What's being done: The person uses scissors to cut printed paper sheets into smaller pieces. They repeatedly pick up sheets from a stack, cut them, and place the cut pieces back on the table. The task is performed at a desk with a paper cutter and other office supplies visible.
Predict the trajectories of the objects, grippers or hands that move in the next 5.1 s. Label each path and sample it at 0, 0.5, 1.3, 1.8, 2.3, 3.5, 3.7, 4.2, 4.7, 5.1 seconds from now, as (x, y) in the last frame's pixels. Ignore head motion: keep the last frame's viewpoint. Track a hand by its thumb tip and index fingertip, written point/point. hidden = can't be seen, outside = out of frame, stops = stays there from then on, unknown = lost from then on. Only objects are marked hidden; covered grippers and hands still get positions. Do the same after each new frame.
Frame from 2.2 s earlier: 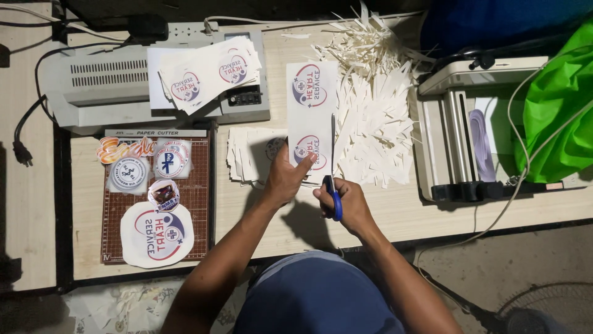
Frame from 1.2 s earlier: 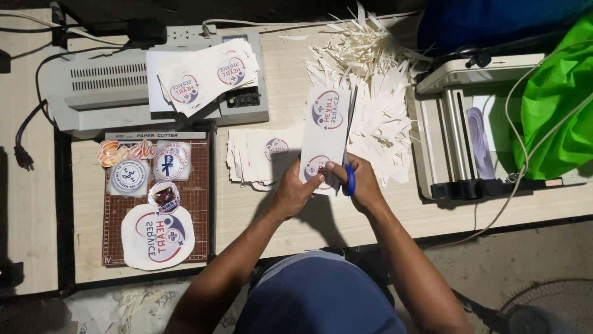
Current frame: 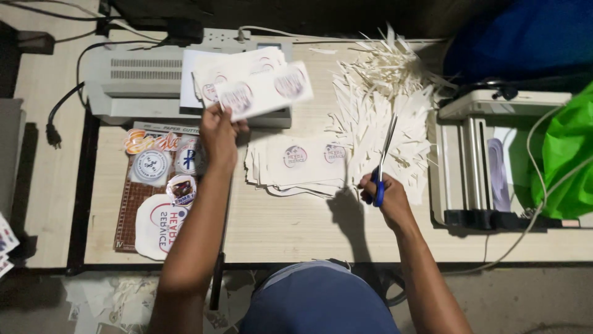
blue-handled scissors: (381, 169) (372, 177) (369, 184) (368, 192) (367, 195) (404, 147) (407, 132) (326, 204) (329, 193) (334, 192)
paper sheet with two logos: (264, 91) (233, 75) stops
paper sheet with two logos: (309, 160) (309, 160) (309, 160) (309, 160) (316, 164) (342, 177) (325, 157) (273, 133) (294, 134) (307, 131)
left hand: (228, 109)/(226, 104) (208, 97)/(193, 96) (275, 149)/(269, 140) (282, 162)/(271, 144) (299, 155)/(292, 152) (314, 194)/(318, 178) (313, 187)/(316, 189) (299, 144)/(298, 135) (311, 150)/(308, 138) (317, 154)/(313, 138)
right hand: (364, 179)/(364, 182) (357, 188)/(356, 190) (355, 195)/(353, 197) (352, 203)/(352, 205) (352, 208)/(350, 209) (382, 160)/(385, 156) (381, 146)/(382, 145) (311, 228)/(314, 221) (313, 215)/(315, 216) (318, 210)/(323, 216)

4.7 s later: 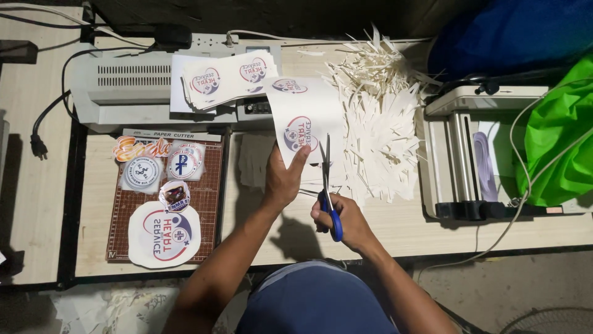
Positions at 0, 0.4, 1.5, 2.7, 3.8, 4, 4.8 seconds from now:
blue-handled scissors: (327, 190) (332, 189) (345, 181) (341, 186) (358, 177) (364, 169) (409, 154)
paper sheet with two logos: (304, 113) (314, 114) (332, 131) (322, 139) (336, 159) (342, 158) (333, 147)
left hand: (308, 148)/(304, 136) (313, 151)/(309, 136) (326, 176)/(322, 160) (316, 144)/(303, 117) (333, 160)/(326, 131) (340, 159)/(330, 129) (321, 162)/(330, 155)
right hand: (312, 213)/(314, 213) (317, 207)/(321, 213) (326, 189)/(329, 197) (321, 197)/(323, 203) (339, 183)/(336, 184) (348, 175)/(343, 177) (381, 162)/(382, 162)

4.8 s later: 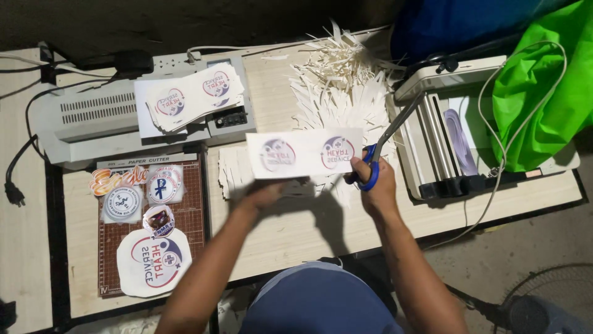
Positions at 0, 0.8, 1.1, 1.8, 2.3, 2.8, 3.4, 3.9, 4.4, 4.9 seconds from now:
blue-handled scissors: (378, 148) (317, 193) (318, 189) (334, 180) (363, 160) (335, 174) (315, 190) (319, 191) (322, 183) (327, 177)
paper sheet with two logos: (306, 153) (256, 154) (260, 155) (285, 152) (303, 141) (293, 116) (287, 110) (288, 108) (299, 122) (307, 130)
left hand: (295, 170)/(304, 161) (299, 152)/(297, 146) (303, 154)/(303, 149) (323, 162)/(321, 162) (316, 183)/(322, 175) (300, 156)/(294, 143) (295, 148)/(288, 132) (297, 150)/(288, 130) (304, 159)/(297, 138) (310, 166)/(304, 146)
right hand: (353, 160)/(355, 160) (303, 216)/(306, 213) (305, 210)/(309, 213) (317, 195)/(320, 200) (343, 176)/(343, 175) (320, 187)/(319, 187) (302, 209)/(305, 212) (305, 208)/(312, 214) (307, 200)/(310, 204) (311, 190)/(316, 197)

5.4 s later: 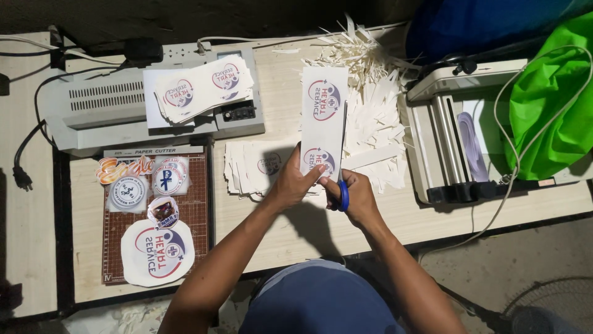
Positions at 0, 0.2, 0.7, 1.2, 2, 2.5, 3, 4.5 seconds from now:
blue-handled scissors: (341, 171) (346, 168) (355, 158) (354, 161) (382, 144) (392, 147) (342, 176) (356, 168)
paper sheet with two logos: (323, 128) (330, 132) (338, 138) (340, 141) (338, 157) (324, 149) (275, 147) (305, 143)
left hand: (322, 166)/(319, 144) (327, 170)/(323, 147) (332, 176)/(331, 154) (333, 178)/(331, 155) (326, 188)/(323, 158) (276, 141)/(288, 131) (317, 150)/(319, 147) (339, 155)/(337, 157)
right hand: (321, 179)/(325, 187) (326, 176)/(328, 183) (338, 163)/(332, 164) (336, 164)/(336, 172) (364, 150)/(361, 157) (365, 161)/(369, 159) (328, 189)/(329, 190) (338, 180)/(340, 187)

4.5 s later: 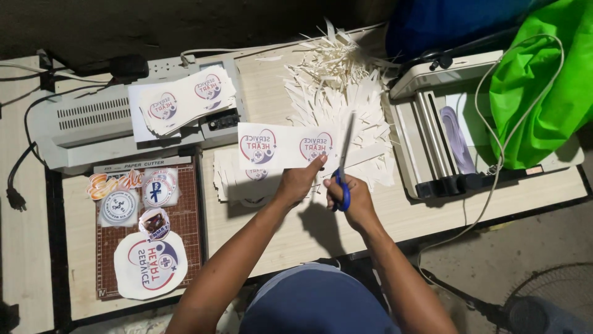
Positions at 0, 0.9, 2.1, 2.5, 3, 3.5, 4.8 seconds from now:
blue-handled scissors: (341, 170) (353, 155) (335, 183) (337, 187) (348, 181) (354, 154) (309, 189)
paper sheet with two logos: (287, 148) (266, 137) (179, 98) stops
paper sheet with two logos: (264, 178) (264, 178) (264, 178) (264, 178) (281, 156) (287, 165) (230, 146)
left hand: (324, 158)/(323, 160) (240, 153)/(241, 147) (257, 171)/(251, 157) (259, 170)/(253, 157) (282, 146)/(279, 143) (261, 144)/(262, 143) (285, 152)/(283, 141)
right hand: (325, 183)/(327, 190) (335, 167)/(335, 168) (324, 197)/(323, 199) (324, 200)/(324, 202) (333, 192)/(332, 194) (333, 167)/(334, 167) (294, 208)/(298, 207)

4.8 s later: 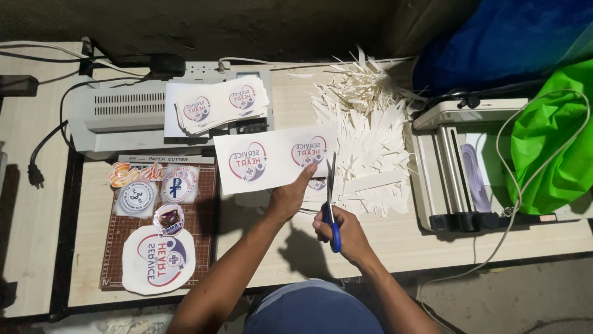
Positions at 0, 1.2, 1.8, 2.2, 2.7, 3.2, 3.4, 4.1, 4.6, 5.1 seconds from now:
blue-handled scissors: (330, 206) (351, 192) (372, 175) (336, 209) (331, 204) (336, 200) (338, 192) (342, 190) (347, 186) (356, 174)
paper sheet with two logos: (276, 158) (301, 159) (337, 143) (311, 115) (312, 116) (317, 121) (320, 128) (324, 135) (327, 142) (336, 151)
left hand: (313, 167)/(311, 156) (332, 177)/(331, 172) (335, 185)/(329, 177) (313, 161)/(309, 155) (314, 161)/(310, 154) (319, 168)/(315, 161) (321, 174)/(318, 169) (323, 179)/(319, 172) (325, 187)/(324, 183) (331, 195)/(328, 189)
right hand: (314, 223)/(316, 222) (333, 202)/(335, 210) (347, 186)/(352, 185) (320, 226)/(322, 221) (317, 220)/(320, 225) (318, 216)/(322, 220) (322, 206)/(324, 210) (324, 201)/(327, 206) (325, 190)/(327, 199) (337, 179)/(332, 177)

